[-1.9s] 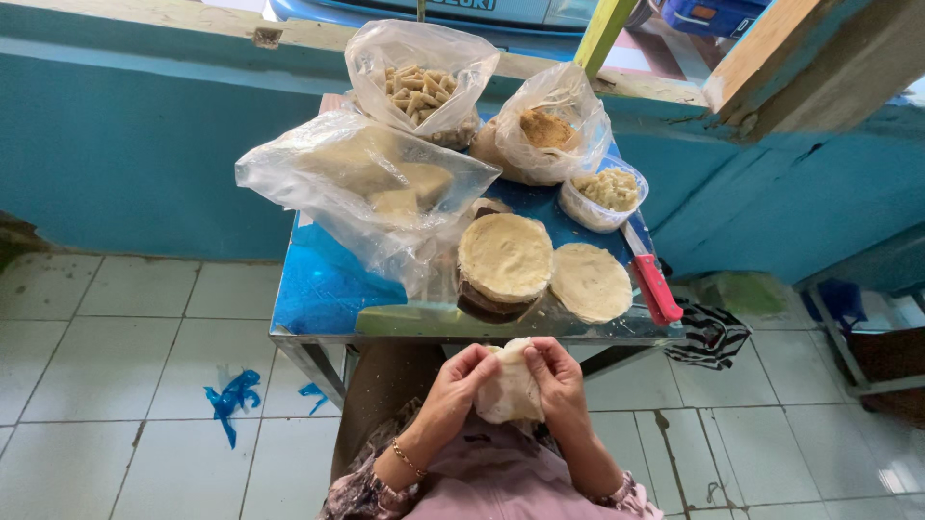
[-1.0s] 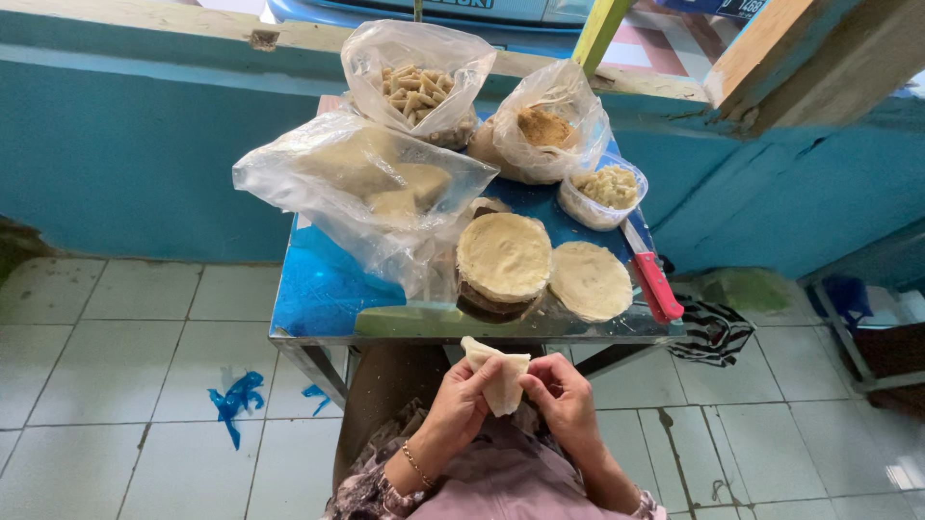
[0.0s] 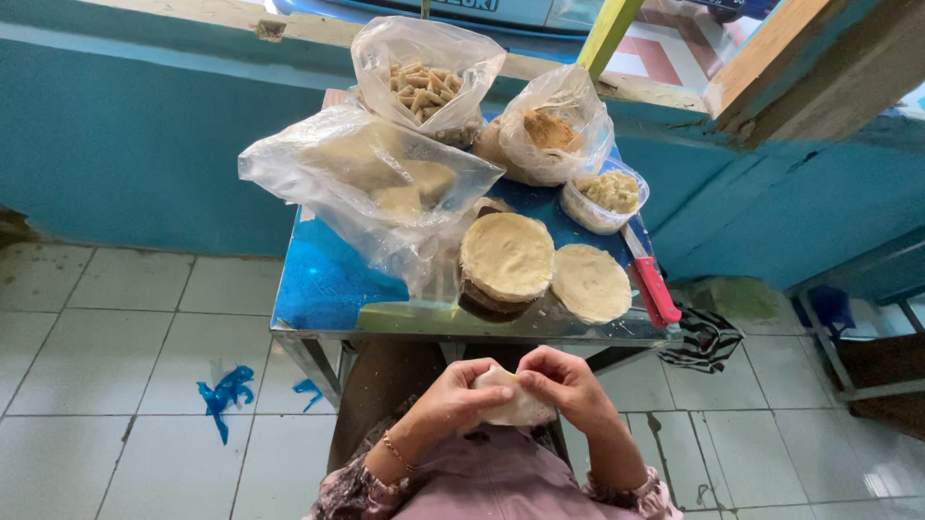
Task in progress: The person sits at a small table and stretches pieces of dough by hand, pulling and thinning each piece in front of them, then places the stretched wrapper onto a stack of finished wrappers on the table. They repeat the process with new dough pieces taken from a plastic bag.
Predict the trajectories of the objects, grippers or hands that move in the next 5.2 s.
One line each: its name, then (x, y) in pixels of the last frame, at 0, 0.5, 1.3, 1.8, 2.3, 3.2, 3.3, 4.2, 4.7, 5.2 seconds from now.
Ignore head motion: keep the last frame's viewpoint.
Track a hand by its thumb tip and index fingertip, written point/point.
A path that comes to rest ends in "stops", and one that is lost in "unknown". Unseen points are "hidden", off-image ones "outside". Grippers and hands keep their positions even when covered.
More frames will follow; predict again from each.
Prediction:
thin pale dough wrapper: (510, 399) (501, 391) (498, 397) (495, 397) (497, 399) (493, 401) (497, 403) (496, 404) (492, 400) (490, 397)
left hand: (509, 392)/(512, 387) (512, 383)/(515, 382) (511, 390)/(510, 394) (507, 390)/(508, 392) (504, 393)/(506, 396) (509, 398)/(500, 409) (509, 396)/(505, 404) (502, 404)/(503, 409) (502, 396)/(500, 404) (498, 392)/(502, 396)
right hand: (524, 376)/(522, 374) (518, 380)/(521, 367) (520, 374)/(517, 369) (517, 381)/(516, 371) (518, 378)/(519, 375) (512, 393)/(515, 377) stops

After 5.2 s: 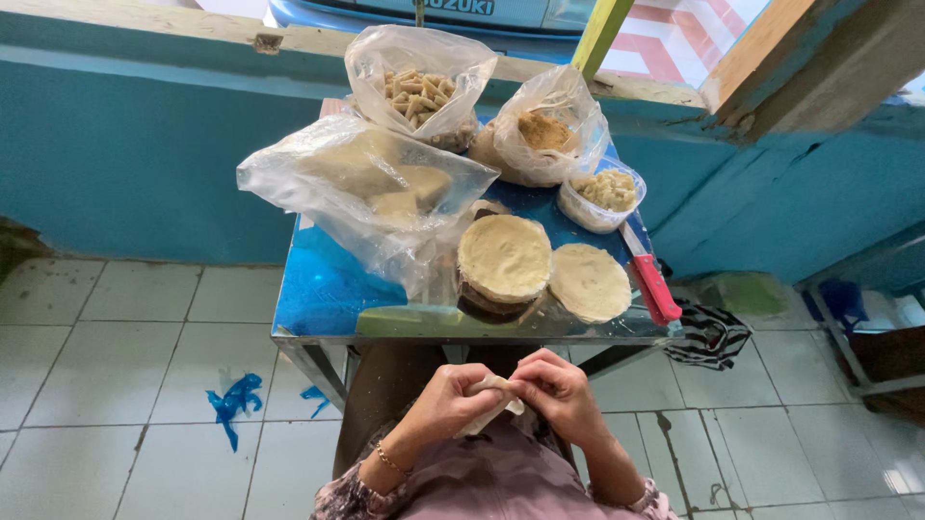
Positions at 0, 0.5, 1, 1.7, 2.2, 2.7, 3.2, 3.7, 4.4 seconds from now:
left hand: (501, 394)/(505, 397) (505, 391)/(508, 393) (506, 386)/(511, 384) (501, 385)/(506, 383) (497, 386)/(490, 386) (499, 381)/(500, 383) (500, 379)/(494, 391) (495, 381)/(495, 378) (495, 378)/(496, 382)

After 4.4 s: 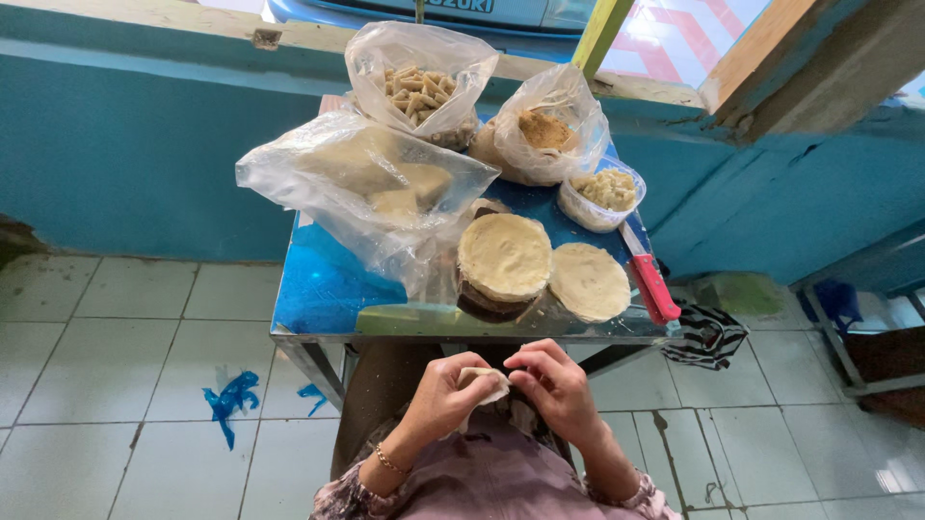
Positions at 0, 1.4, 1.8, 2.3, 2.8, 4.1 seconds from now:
thin pale dough wrapper: (487, 386) (527, 409) (523, 418) (517, 344) (519, 314) (500, 264)
left hand: (493, 377)/(494, 380) (496, 384)/(500, 374) (493, 403)/(502, 381) (487, 325)/(499, 321) (486, 300)/(489, 304) (467, 298)/(478, 293)
right hand: (511, 378)/(513, 365) (527, 381)/(519, 380) (517, 385)/(511, 386) (536, 314)/(531, 313) (548, 281)/(540, 284) (531, 306)/(530, 289)

